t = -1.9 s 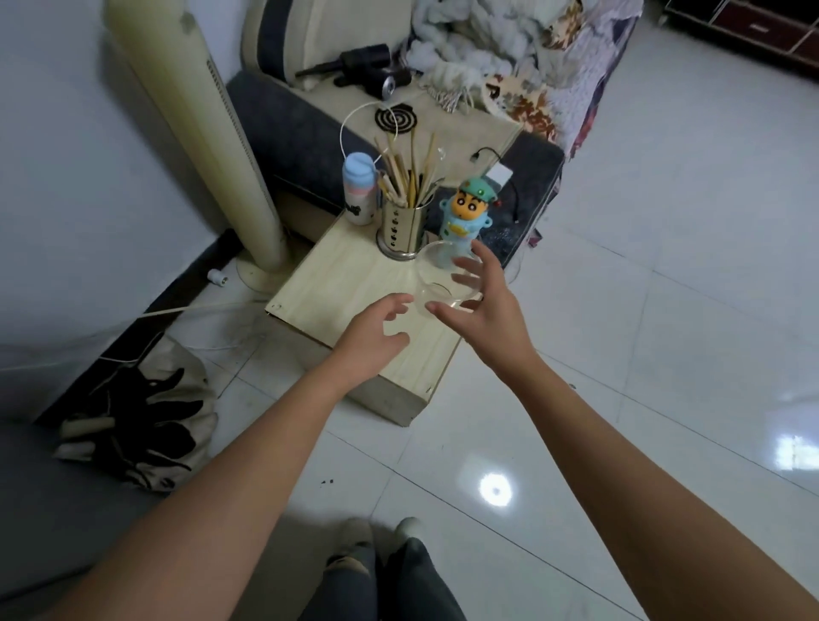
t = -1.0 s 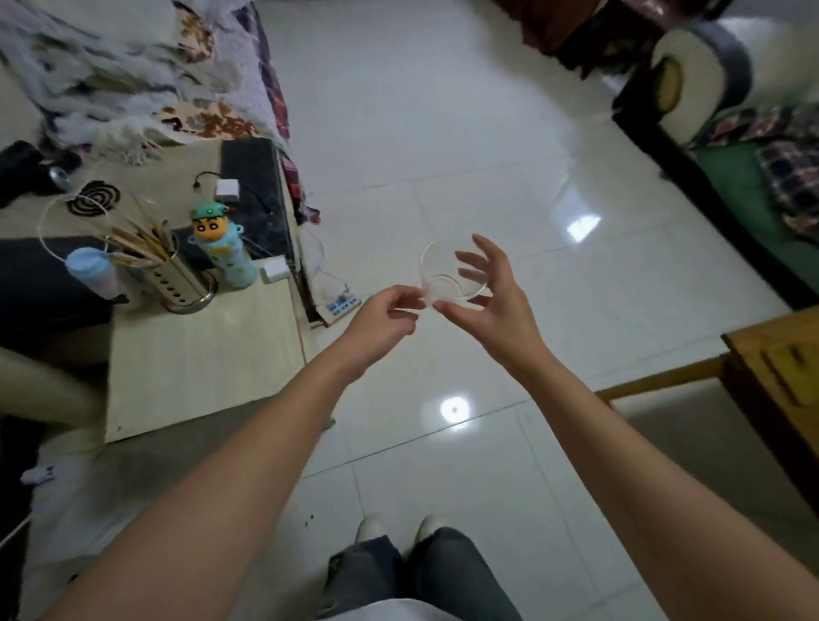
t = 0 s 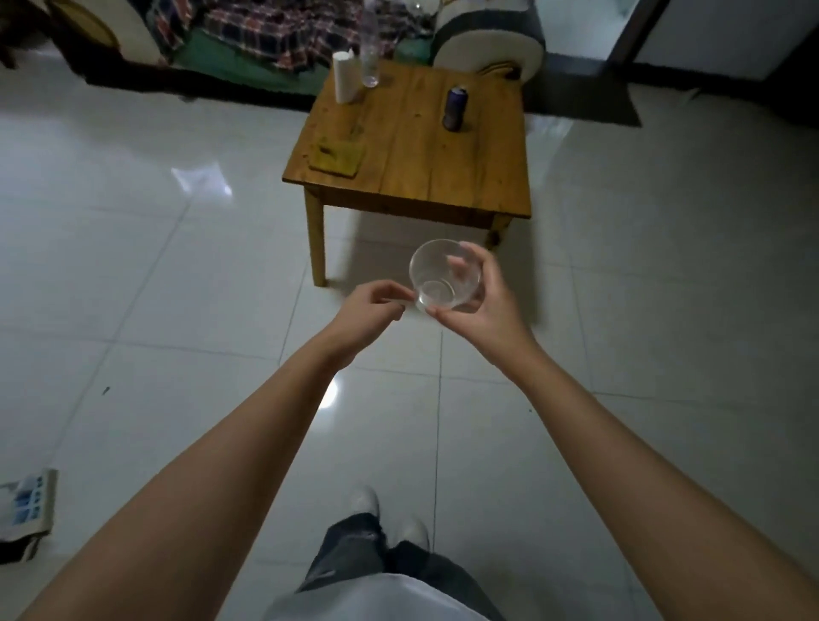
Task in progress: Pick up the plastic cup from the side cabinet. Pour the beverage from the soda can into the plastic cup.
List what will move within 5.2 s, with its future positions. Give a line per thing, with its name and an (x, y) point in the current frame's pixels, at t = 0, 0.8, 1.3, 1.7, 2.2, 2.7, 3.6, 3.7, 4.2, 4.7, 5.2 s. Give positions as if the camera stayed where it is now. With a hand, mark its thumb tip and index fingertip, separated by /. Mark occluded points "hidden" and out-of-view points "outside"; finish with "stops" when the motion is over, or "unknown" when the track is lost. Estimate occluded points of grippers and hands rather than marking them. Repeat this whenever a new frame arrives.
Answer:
clear plastic cup: (443, 275) (686, 296) (811, 233) outside (803, 87) (748, 27) outside outside (548, 13) (535, 20) (514, 44)
left hand: (402, 304)/(418, 297) (616, 302)/(638, 304) (730, 252)/(765, 246) (745, 198)/(767, 195) (757, 104)/(773, 105) (706, 57)/(717, 51) (577, 37)/(575, 27) (564, 38)/(563, 27) (547, 57)/(536, 50) (542, 57)/(531, 47) (520, 77)/(510, 66)
right hand: (421, 306)/(456, 242) (659, 312)/(712, 282) (789, 249)/outside (803, 186)/outside (789, 98)/(817, 77) (742, 39)/(754, 14) (597, 10)/outside (585, 10)/outside (560, 22)/(534, 3) (549, 27)/(522, 13) (526, 51)/(502, 37)

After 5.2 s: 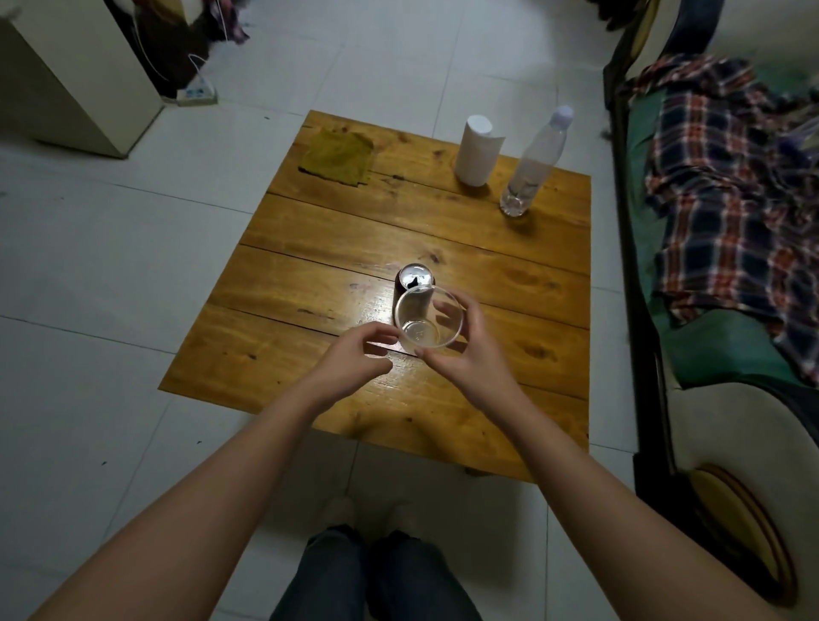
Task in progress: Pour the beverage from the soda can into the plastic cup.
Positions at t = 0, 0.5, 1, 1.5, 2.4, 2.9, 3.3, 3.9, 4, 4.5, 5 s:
clear plastic cup: (426, 320) (455, 323) (459, 318) (471, 306) (428, 219) (414, 175) (412, 150) (421, 138) (424, 138) (431, 139) (440, 144)
blue Pepsi can: (413, 293) (412, 292) (414, 290) (409, 263) (296, 124) (306, 73) (313, 47) (321, 23) (327, 23) (336, 18) (340, 1)
left hand: (392, 362)/(403, 332) (415, 318)/(390, 275) (422, 312)/(404, 275) (422, 286)/(401, 235) (340, 183)/(281, 79) (330, 133)/outside (320, 103)/outside (319, 88)/outside (319, 89)/outside (324, 87)/outside (325, 72)/outside
right hand: (413, 351)/(440, 289) (440, 342)/(468, 301) (444, 338)/(473, 297) (453, 327)/(488, 281) (395, 262)/(451, 172) (384, 217)/(446, 109) (377, 191)/(437, 82) (383, 176)/(447, 74) (383, 176)/(447, 76) (394, 172)/(459, 71) (401, 179)/(465, 80)

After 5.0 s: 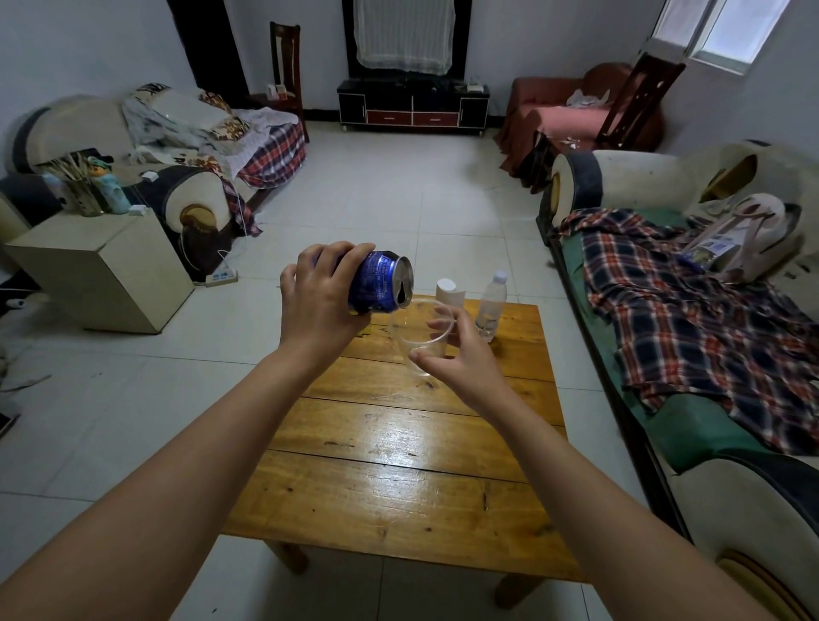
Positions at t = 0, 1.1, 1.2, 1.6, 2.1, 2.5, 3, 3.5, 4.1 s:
clear plastic cup: (422, 334) (431, 332) (433, 332) (438, 332) (447, 332) (452, 333) (448, 329) stops
blue Pepsi can: (370, 282) (376, 276) (377, 275) (381, 274) (385, 274) (390, 276) (385, 265) stops
left hand: (364, 310)/(365, 246) (364, 303)/(372, 241) (365, 301)/(373, 240) (369, 297)/(379, 237) (373, 297)/(383, 237) (375, 300)/(387, 241) (371, 292)/(381, 229) stops
right hand: (406, 354)/(430, 304) (414, 351)/(439, 304) (416, 350)/(440, 305) (420, 351)/(445, 305) (429, 351)/(454, 306) (434, 352)/(458, 307) (433, 347)/(458, 300) (430, 347)/(456, 302) (428, 342)/(455, 297)

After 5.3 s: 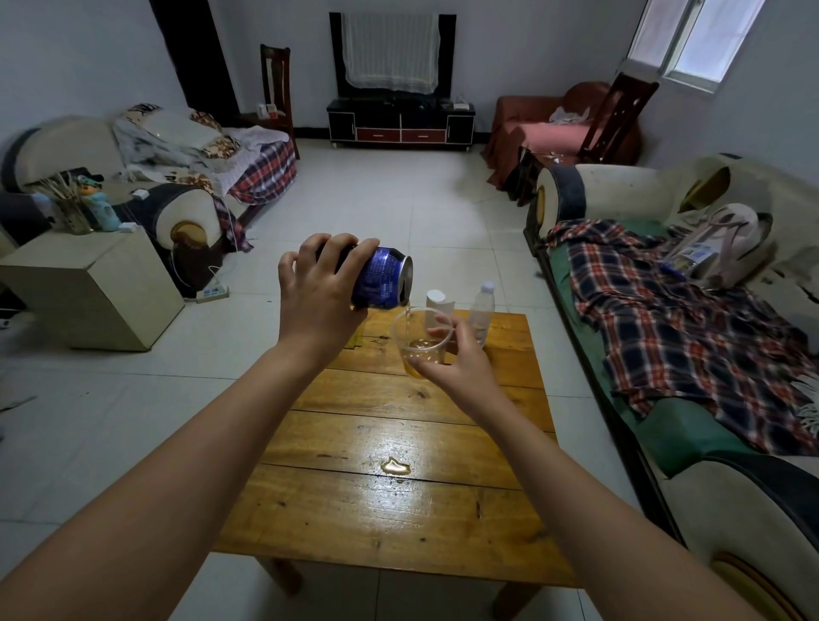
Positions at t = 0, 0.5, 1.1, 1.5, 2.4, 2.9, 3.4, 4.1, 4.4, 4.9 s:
clear plastic cup: (422, 342) (422, 343) (423, 343) (423, 344) (423, 343) (427, 344) (431, 341) (442, 345) (440, 362) (435, 411)
blue Pepsi can: (371, 278) (375, 280) (377, 281) (379, 282) (377, 282) (379, 288) (380, 291) (359, 325) (361, 343) (365, 389)
left hand: (360, 301)/(366, 243) (360, 304)/(370, 246) (365, 302)/(374, 246) (363, 303)/(376, 248) (359, 302)/(375, 248) (360, 307)/(376, 255) (376, 317)/(369, 259) (387, 339)/(353, 301) (387, 357)/(352, 323) (385, 402)/(357, 371)
right hand: (404, 358)/(430, 314) (405, 359)/(430, 315) (405, 356)/(432, 314) (403, 357)/(431, 315) (404, 357)/(431, 315) (408, 356)/(433, 315) (415, 355)/(438, 314) (425, 365)/(450, 329) (425, 378)/(449, 348) (422, 424)/(445, 403)

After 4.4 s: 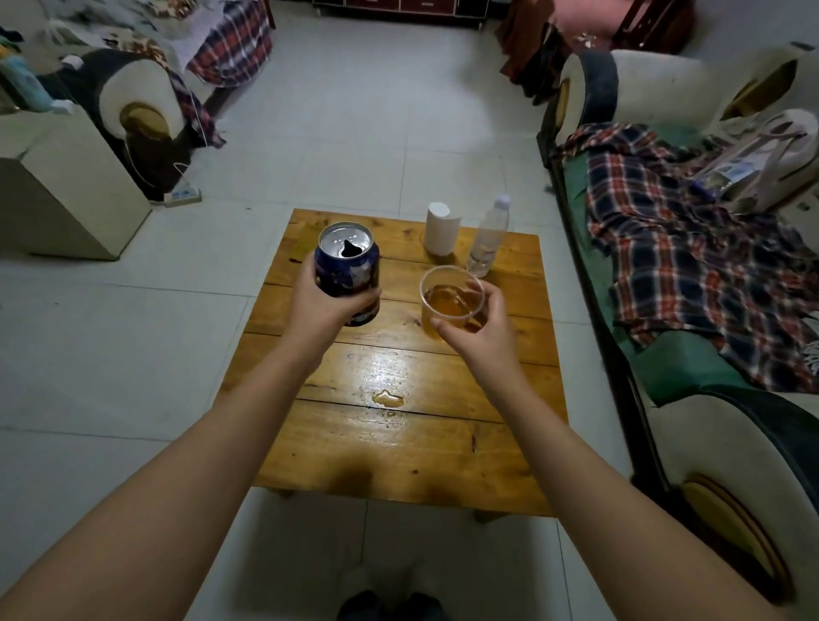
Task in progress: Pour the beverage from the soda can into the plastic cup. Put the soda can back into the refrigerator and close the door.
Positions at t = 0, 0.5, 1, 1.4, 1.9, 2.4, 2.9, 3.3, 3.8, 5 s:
clear plastic cup: (450, 301) (435, 349) (425, 362) (423, 359) (422, 363) (422, 363) (422, 363) (422, 363) (422, 363) hidden
blue Pepsi can: (348, 271) (354, 322) (358, 342) (362, 331) (356, 308) (325, 252) (235, 290) (123, 414) outside hidden
left hand: (382, 292)/(336, 244) (378, 338)/(345, 300) (378, 358)/(350, 325) (381, 348)/(355, 315) (378, 328)/(348, 289) (355, 281)/(321, 222) (279, 318)/(228, 254) (182, 427)/(95, 366) outside unknown
right hand: (430, 320)/(462, 282) (420, 361)/(446, 338) (411, 373)/(435, 351) (410, 371)/(433, 349) (426, 368)/(460, 339) (387, 299)/(370, 301) (316, 317)/(287, 327) (231, 408)/(208, 423) outside outside

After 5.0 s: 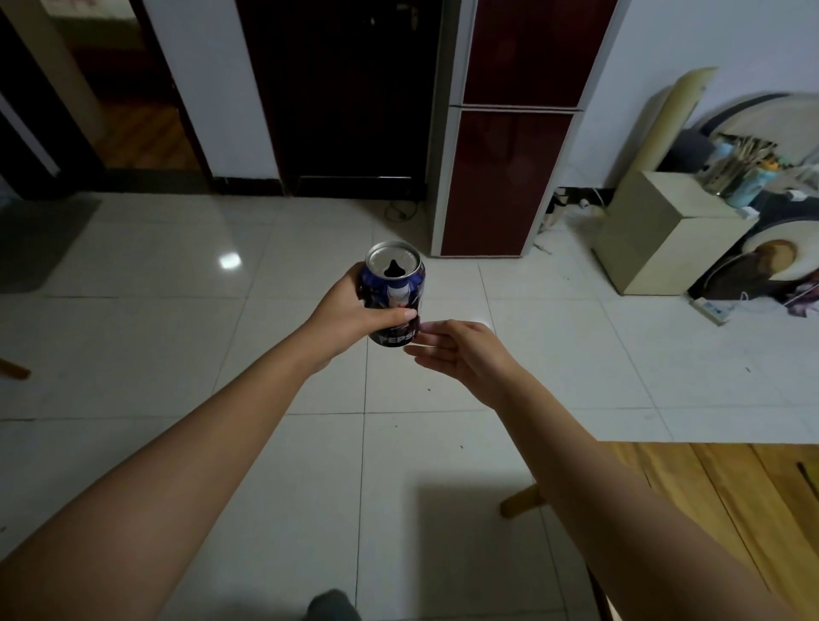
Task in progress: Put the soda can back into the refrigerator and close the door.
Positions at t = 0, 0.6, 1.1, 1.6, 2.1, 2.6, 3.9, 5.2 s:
blue Pepsi can: (392, 293) (365, 181) (372, 127) (405, 84) (409, 62) (412, 43) outside outside
dark red upper refrigerator door: (532, 54) (532, 54) (532, 54) (532, 54) (532, 54) (532, 54) (532, 54) outside
left hand: (413, 313)/(394, 266) (376, 193)/(365, 161) (381, 136)/(371, 113) (413, 90)/(403, 73) (414, 67)/(410, 54) (414, 48)/(413, 36) outside outside
right hand: (433, 329)/(413, 332) (392, 213)/(376, 213) (391, 154)/(381, 156) (421, 107)/(413, 110) (420, 81)/(415, 83) (420, 60)/(415, 62) outside outside

